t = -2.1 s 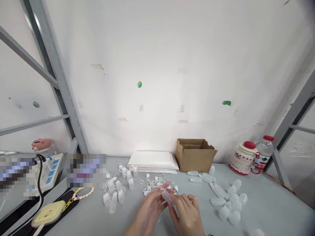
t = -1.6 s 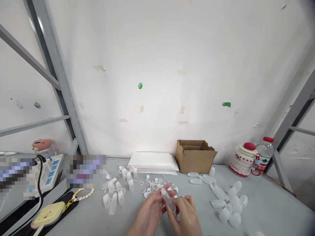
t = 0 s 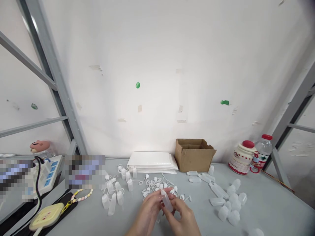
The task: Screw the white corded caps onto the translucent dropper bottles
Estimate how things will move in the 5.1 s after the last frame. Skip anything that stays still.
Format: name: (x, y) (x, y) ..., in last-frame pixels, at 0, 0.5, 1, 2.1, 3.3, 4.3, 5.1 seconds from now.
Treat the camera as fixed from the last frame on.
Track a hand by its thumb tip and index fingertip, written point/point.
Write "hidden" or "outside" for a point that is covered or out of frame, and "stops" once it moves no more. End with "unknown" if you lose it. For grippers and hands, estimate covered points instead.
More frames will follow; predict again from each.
left hand: (163, 195)/(170, 188) (161, 191)/(171, 187) (161, 191)/(169, 188) (161, 191)/(169, 193) (166, 194)/(164, 180) (164, 195)/(169, 190) (162, 196)/(169, 188)
right hand: (163, 207)/(163, 205) (163, 206)/(163, 211) (167, 204)/(161, 213) (170, 202)/(166, 214) (163, 207)/(159, 201) (165, 206)/(167, 207) (169, 206)/(167, 200)

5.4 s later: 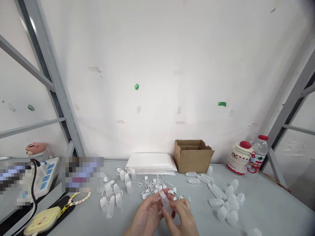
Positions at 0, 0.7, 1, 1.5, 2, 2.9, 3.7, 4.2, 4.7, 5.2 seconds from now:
translucent dropper bottle: (166, 203) (168, 202) (167, 204) (166, 201) (166, 201) (166, 203) (179, 183) (172, 189) (171, 190) (170, 191)
white corded cap: (162, 194) (164, 193) (163, 196) (164, 192) (164, 192) (164, 194) (179, 175) (171, 181) (169, 182) (167, 183)
left hand: (160, 195)/(169, 190) (162, 197)/(169, 190) (164, 199)/(170, 194) (162, 197)/(169, 189) (161, 197)/(169, 188) (163, 197)/(170, 187) (155, 198)/(155, 188) (151, 197)/(152, 196) (149, 195)/(153, 195) (153, 199)/(149, 193)
right hand: (165, 208)/(165, 207) (170, 207)/(166, 203) (169, 207)/(165, 201) (163, 207)/(163, 209) (163, 207)/(164, 208) (163, 208)/(164, 212) (176, 188)/(173, 185) (171, 195)/(168, 189) (169, 195)/(167, 193) (168, 195)/(167, 193)

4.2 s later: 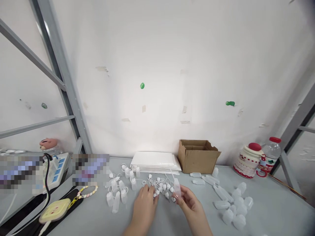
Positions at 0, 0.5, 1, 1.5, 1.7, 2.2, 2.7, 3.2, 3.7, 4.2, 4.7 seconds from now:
translucent dropper bottle: (177, 188) (176, 189) (174, 190) (176, 194) (177, 194) (168, 201) (168, 203) (172, 193) stops
white corded cap: (175, 180) (173, 182) (172, 182) (173, 188) (175, 187) (164, 191) (164, 191) (169, 184) stops
white corded cap: hidden hidden hidden (154, 210) (155, 211) (158, 210) (161, 204) (162, 204) (167, 196) stops
left hand: (155, 195)/(156, 194) (153, 193)/(157, 194) (158, 198)/(153, 191) (155, 192)/(155, 193) (160, 187)/(161, 184) (163, 187)/(167, 188) (164, 187)/(169, 189) (163, 189)/(163, 185) (168, 198)/(170, 188) (168, 199)/(169, 187) (168, 197)/(167, 188)
right hand: (176, 194)/(173, 188) (173, 195)/(172, 193) (173, 195)/(171, 192) (172, 198)/(176, 196) (171, 197)/(175, 196) (169, 205)/(164, 207) (171, 204)/(165, 207) (174, 198)/(169, 198) (174, 196)/(170, 197) (174, 196)/(170, 196) (174, 200)/(170, 199)

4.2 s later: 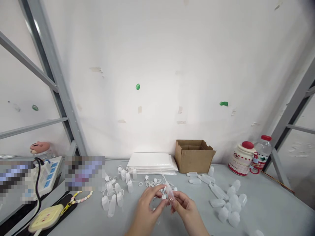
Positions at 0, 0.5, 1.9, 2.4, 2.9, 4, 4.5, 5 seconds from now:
translucent dropper bottle: (170, 193) (168, 194) (168, 193) (164, 202) (164, 203) (166, 200) stops
white corded cap: (167, 184) (165, 186) (167, 183) (159, 191) (161, 192) (161, 193) (162, 193) (162, 190)
white corded cap: (163, 197) (164, 197) (156, 210) (157, 209) (158, 208) (157, 208) (157, 209) hidden
left hand: (164, 199)/(165, 188) (164, 198)/(164, 188) (159, 187)/(159, 183) (158, 186)/(161, 185) (161, 189)/(163, 186) (162, 189)/(163, 188) (162, 188)/(165, 185) (164, 193)/(169, 186)
right hand: (170, 196)/(166, 197) (170, 200)/(166, 200) (172, 198)/(166, 197) (167, 205)/(160, 208) (165, 207)/(160, 207) (169, 198)/(163, 202) (171, 195)/(164, 208) (166, 202)/(165, 203)

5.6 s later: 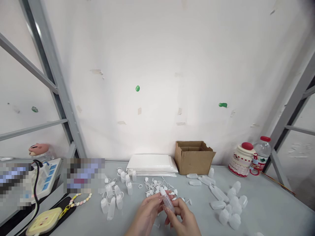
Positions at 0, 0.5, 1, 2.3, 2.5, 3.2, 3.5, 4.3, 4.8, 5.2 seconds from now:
translucent dropper bottle: (168, 202) (168, 204) (168, 201) (168, 203) (168, 202) (165, 209) (164, 204) (165, 204) (164, 203) (164, 206)
white corded cap: (163, 192) (163, 193) (163, 192) (163, 191) (163, 190) (160, 198) (159, 195) (161, 195) (160, 194) (159, 198)
left hand: (164, 195)/(171, 192) (164, 196)/(170, 194) (163, 195)/(171, 193) (162, 195)/(168, 198) (161, 191)/(168, 193) (159, 192)/(159, 192) (158, 189)/(158, 189) (162, 192)/(164, 190) (161, 189)/(161, 187) (162, 192)/(161, 192)
right hand: (165, 205)/(167, 209) (165, 208)/(168, 210) (166, 204)/(169, 211) (170, 203)/(164, 213) (170, 203)/(166, 212) (168, 203)/(160, 221) (166, 207)/(164, 209) (166, 206)/(166, 211) (167, 204)/(161, 204) (162, 210)/(166, 210)

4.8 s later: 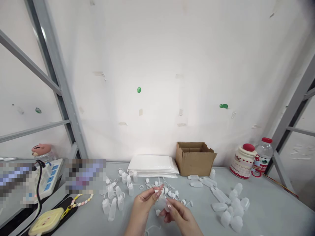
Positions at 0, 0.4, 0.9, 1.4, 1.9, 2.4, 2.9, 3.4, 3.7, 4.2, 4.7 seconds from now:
translucent dropper bottle: (165, 204) (165, 207) (165, 205) (165, 207) (164, 206) (165, 208) (163, 212) (169, 201) (168, 205) stops
white corded cap: (161, 195) (160, 199) (160, 196) (162, 198) (161, 198) (161, 199) (157, 206) (166, 191) (165, 195) stops
white corded cap: (158, 212) (158, 213) (158, 213) (158, 212) (159, 213) (158, 212) (157, 208) (157, 204) (156, 207) stops
left hand: (162, 190)/(162, 188) (163, 193)/(162, 193) (161, 191)/(161, 191) (161, 190)/(164, 192) (163, 193)/(162, 191) (162, 194)/(160, 195) (153, 186)/(151, 184) (161, 191)/(165, 194) (163, 193)/(166, 202) (163, 196)/(167, 201) (162, 198)/(167, 199)
right hand: (168, 205)/(162, 206) (163, 211)/(167, 212) (164, 208)/(160, 202) (162, 213)/(167, 212) (163, 209)/(159, 210) (162, 216)/(165, 212) (162, 222)/(167, 217) (168, 208)/(167, 209) (166, 211)/(166, 212) (165, 210)/(167, 212) (167, 212)/(168, 215)

